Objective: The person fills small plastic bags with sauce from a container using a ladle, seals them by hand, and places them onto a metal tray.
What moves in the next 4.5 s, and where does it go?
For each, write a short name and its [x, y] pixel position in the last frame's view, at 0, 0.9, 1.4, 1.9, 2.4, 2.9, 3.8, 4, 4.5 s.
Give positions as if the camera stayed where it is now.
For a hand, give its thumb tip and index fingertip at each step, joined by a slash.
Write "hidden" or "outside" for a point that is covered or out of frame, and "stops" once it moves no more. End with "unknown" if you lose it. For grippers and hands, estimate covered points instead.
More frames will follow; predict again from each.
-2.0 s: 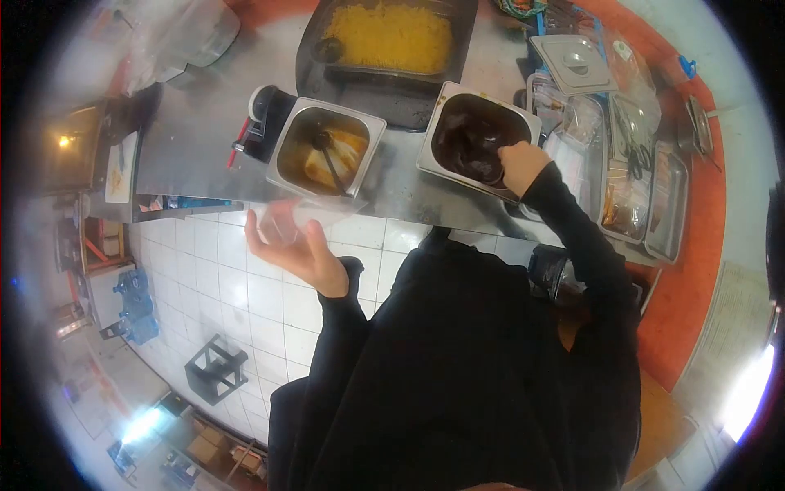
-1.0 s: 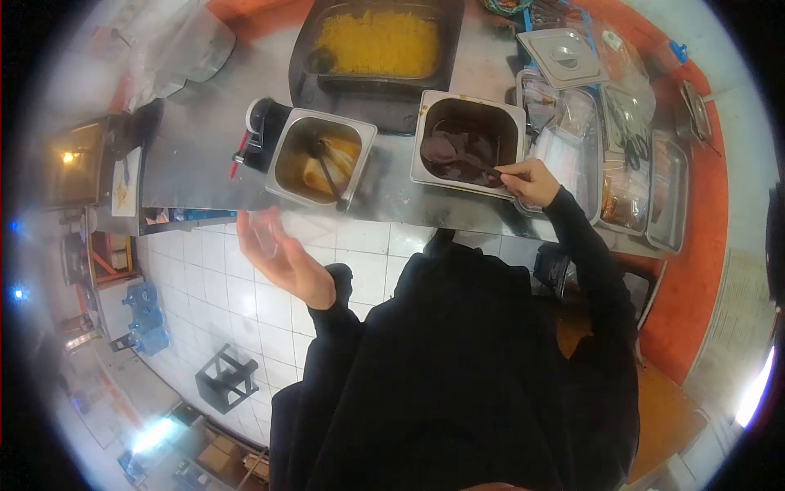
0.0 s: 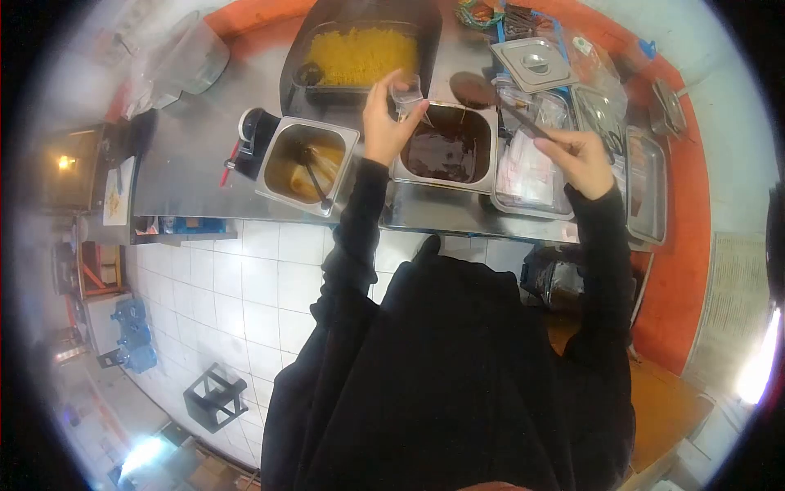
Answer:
black sauce ladle: [507, 110] [480, 75] [475, 69] [471, 65] [471, 63] [499, 69] [499, 174] stops
small clear zip bag: [408, 96] [429, 91] [422, 83] [414, 78] [416, 74] [405, 77] [533, 159] [564, 186] [606, 246]
left hand: [424, 103]/[398, 73] [448, 105]/[425, 70] [442, 96]/[419, 65] [438, 84]/[405, 51] [438, 79]/[399, 45] [424, 88]/[390, 47] [494, 136]/[497, 130] [516, 156]/[517, 154] [579, 239]/[589, 234]
right hand: [539, 145]/[533, 136] [512, 107]/[508, 95] [512, 102]/[509, 87] [516, 98]/[511, 80] [522, 96]/[514, 77] [539, 100]/[523, 105] [547, 158]/[547, 150] [565, 182]/[568, 176] [596, 247]/[601, 237]

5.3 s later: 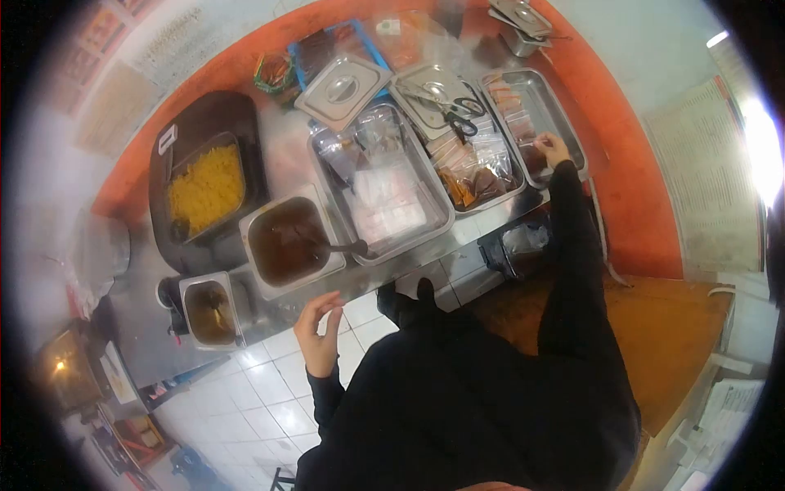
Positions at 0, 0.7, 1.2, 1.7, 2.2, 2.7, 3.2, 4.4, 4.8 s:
black sauce ladle: [332, 249] [332, 249] [332, 249] [332, 249] [332, 249] [332, 249] [332, 249] [332, 249] [288, 249]
small clear zip bag: hidden hidden [333, 307] [301, 345] [294, 336] [319, 353] [294, 341] [263, 323] [226, 357]
left hand: [339, 308]/[336, 294] [318, 337]/[317, 329] [346, 334]/[343, 324] [311, 346]/[309, 342] [285, 342]/[286, 339] [303, 332]/[298, 330] [284, 334]/[275, 324] [272, 316]/[247, 305] [236, 356]/[209, 346]
right hand: [533, 142]/[536, 138] [401, 204]/[388, 196] [360, 304]/[354, 297] [314, 354]/[314, 344] [299, 339]/[302, 335] [312, 343]/[306, 335] [308, 349]/[300, 331] [307, 269]/[298, 255] [291, 248]/[299, 245]

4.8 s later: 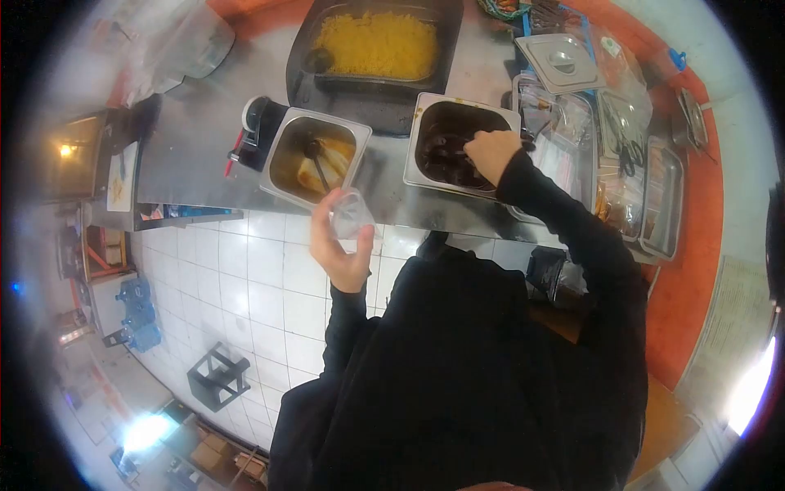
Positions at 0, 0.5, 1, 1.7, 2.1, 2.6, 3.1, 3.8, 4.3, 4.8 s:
black sauce ladle: [466, 152] [466, 157] [464, 148] [484, 162] [488, 148] [477, 174] [479, 149] [531, 114] [573, 27] [516, 65]
small clear zip bag: [350, 216] [342, 212] [324, 223] [307, 242] [290, 245] [289, 240] [286, 208] [407, 80] [460, 97] [465, 89]
left hand: [366, 223]/[334, 192] [360, 216]/[331, 190] [340, 223]/[311, 201] [316, 246]/[278, 218] [295, 252]/[256, 222] [293, 247]/[255, 220] [295, 218]/[236, 184] [428, 80]/[394, 47] [479, 104]/[451, 63] [490, 101]/[461, 79]
right hand: [475, 153]/[481, 156] [477, 173]/[477, 170] [476, 168]/[480, 168] [492, 170]/[497, 171] [498, 144]/[502, 147] [484, 176]/[477, 169] [503, 169]/[496, 161] [564, 153]/[554, 134] [620, 93]/[601, 74] [561, 109]/[552, 87]

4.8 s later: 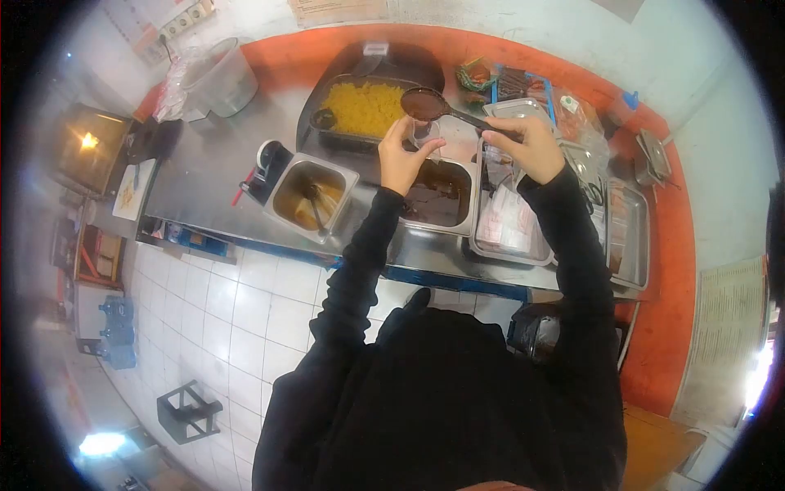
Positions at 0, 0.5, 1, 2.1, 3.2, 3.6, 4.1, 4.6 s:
black sauce ladle: [464, 117] [467, 110] [456, 110] hidden hidden [458, 213] stops
small clear zip bag: [424, 135] [421, 131] [412, 123] [429, 134] [631, 259] [627, 289] [632, 261] [624, 239]
left hand: [442, 143]/[422, 128] [438, 139]/[414, 115] [431, 131]/[407, 110] [432, 148]/[407, 114] [518, 236]/[519, 227] [563, 284]/[564, 282] [488, 260]/[491, 244] [460, 245]/[462, 236]
right hand: [488, 138]/[484, 126] [491, 129]/[491, 113] [498, 123]/[486, 112] [431, 176]/[443, 159] [531, 241]/[534, 231] [587, 292]/[591, 286] [629, 257]/[632, 256] [619, 229]/[620, 230]

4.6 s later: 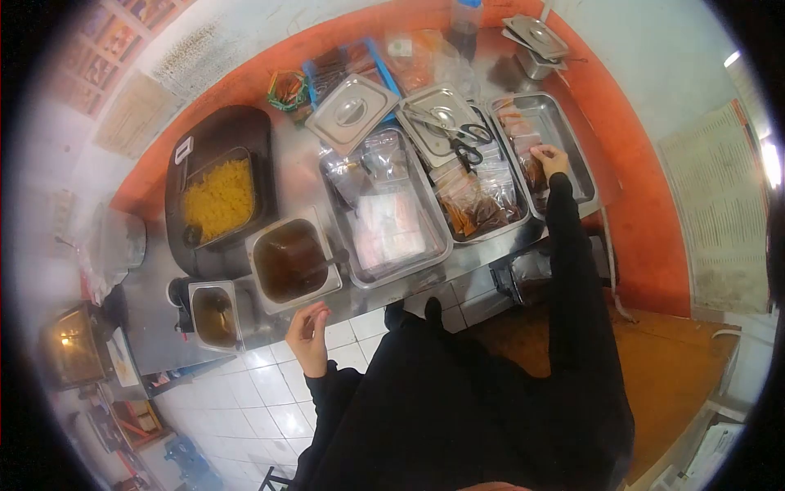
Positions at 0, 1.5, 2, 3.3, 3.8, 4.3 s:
small clear zip bag: [535, 169] [510, 174] stops
small clear zip bag: hidden [390, 232] [337, 306] [309, 346] [318, 340] [315, 328]
left hand: [323, 314]/[321, 304] [246, 357]/[243, 350] [309, 309]/[312, 292] [313, 345]/[306, 342] [325, 352]/[319, 350] [317, 332]/[312, 334]
right hand: [530, 151]/[532, 150] [389, 223]/[389, 224] [348, 302]/[348, 278] [303, 351]/[311, 339] [323, 356]/[325, 352] [315, 326]/[313, 319]

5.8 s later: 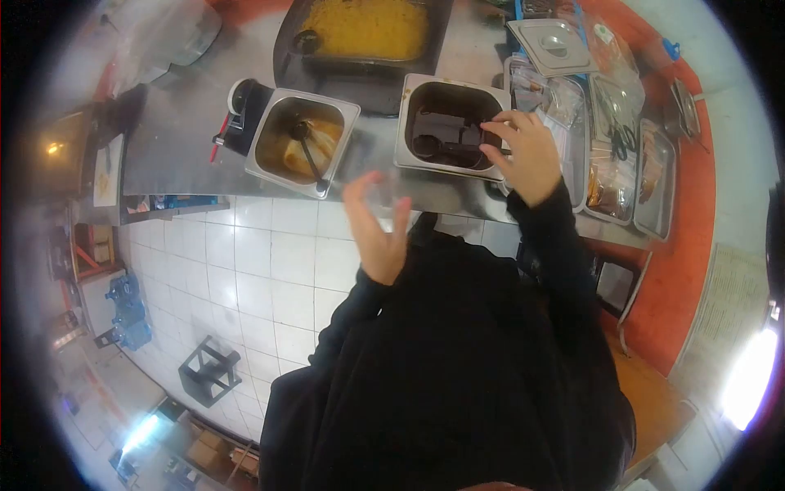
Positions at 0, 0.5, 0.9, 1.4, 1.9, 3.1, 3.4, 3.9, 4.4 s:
black sauce ladle: [466, 147] [459, 126] [455, 130] [458, 134] [466, 143] [466, 158] [464, 142] [503, 106] [568, 29]
small clear zip bag: [384, 203] [301, 218] [299, 203] [295, 210] [292, 210] [286, 213] [283, 169] [350, 80] [425, 89]
left hand: [405, 200]/[380, 173] [308, 213]/[280, 196] [307, 197]/[280, 180] [300, 206]/[275, 190] [296, 205]/[270, 188] [297, 209]/[261, 193] [291, 171]/[252, 149] [364, 76]/[330, 48] [443, 93]/[420, 62]
right hand: [486, 151]/[490, 131] [476, 126]/[477, 125] [471, 144]/[476, 145] [473, 143]/[476, 145] [477, 139]/[479, 139] [494, 162]/[482, 153] [494, 157]/[483, 146] [537, 130]/[525, 119] [610, 83]/[589, 71]

